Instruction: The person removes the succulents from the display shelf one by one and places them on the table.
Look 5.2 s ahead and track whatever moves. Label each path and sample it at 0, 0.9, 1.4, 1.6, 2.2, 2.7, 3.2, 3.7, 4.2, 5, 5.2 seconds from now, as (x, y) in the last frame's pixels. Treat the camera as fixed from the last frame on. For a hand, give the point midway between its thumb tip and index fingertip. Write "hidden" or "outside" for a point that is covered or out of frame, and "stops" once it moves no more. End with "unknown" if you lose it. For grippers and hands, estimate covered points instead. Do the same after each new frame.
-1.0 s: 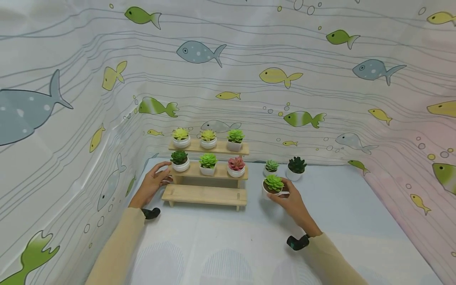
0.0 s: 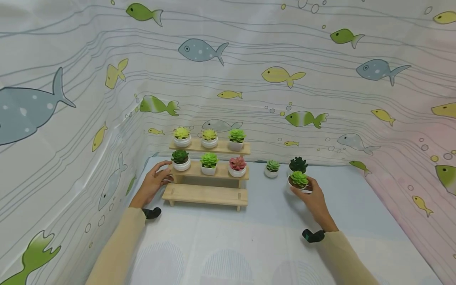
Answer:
light green succulent in round white pot: (299, 182) (315, 178) (323, 175) stops
right hand: (296, 182) (314, 177) (324, 174) (325, 174) (326, 172) (326, 172) (335, 164) (319, 158) (280, 162) (248, 167) (244, 167)

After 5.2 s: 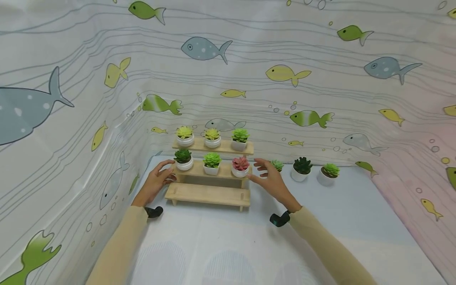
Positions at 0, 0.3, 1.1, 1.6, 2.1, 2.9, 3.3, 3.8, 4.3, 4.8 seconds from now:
pink succulent in white pot: (240, 167) (240, 167) (241, 167) (242, 168) (248, 169) (259, 171) (266, 174) (273, 181) (279, 185) (279, 186)
right hand: (247, 168) (240, 167) (235, 165) (236, 166) (243, 168) (254, 171) (261, 174) (268, 180) (274, 183) (275, 185)

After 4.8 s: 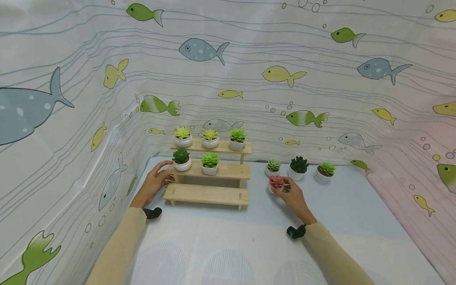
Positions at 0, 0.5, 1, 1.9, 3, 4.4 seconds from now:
right hand: (272, 184) (272, 186) (273, 186) (271, 173) (240, 167) (211, 164)

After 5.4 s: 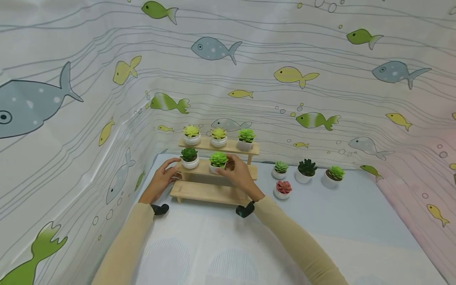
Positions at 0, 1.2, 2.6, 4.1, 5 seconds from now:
bright green succulent in angular white pot: (218, 163) (234, 162) (266, 172) (299, 180) (311, 188)
right hand: (216, 163) (233, 162) (264, 172) (299, 180) (309, 187)

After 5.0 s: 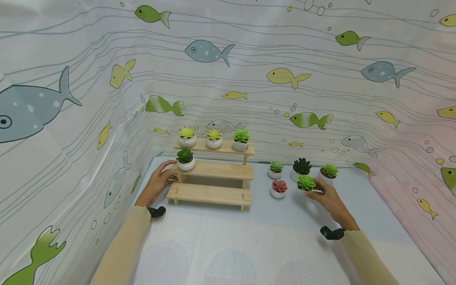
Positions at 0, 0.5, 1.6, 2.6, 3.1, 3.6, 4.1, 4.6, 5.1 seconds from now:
right hand: (304, 186) (306, 189) (307, 192) (311, 177) (294, 172) (275, 169) (258, 167) (238, 164) (220, 163)

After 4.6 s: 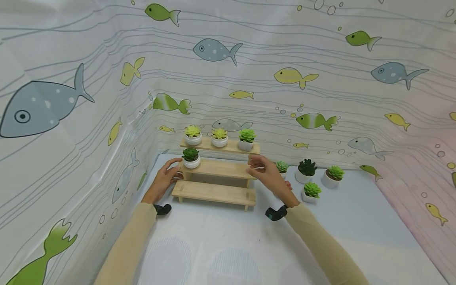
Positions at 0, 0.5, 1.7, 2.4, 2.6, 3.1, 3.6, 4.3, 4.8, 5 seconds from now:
dark green rosette succulent in ribbed white pot: (191, 158) (191, 158) (191, 158) (191, 158) (191, 158) (191, 158) (194, 158) (205, 159) (216, 161) (221, 163)
right hand: (244, 163) (226, 162) (194, 159) (188, 157) (188, 157) (187, 157) (189, 158) (201, 159) (211, 162) (216, 162)

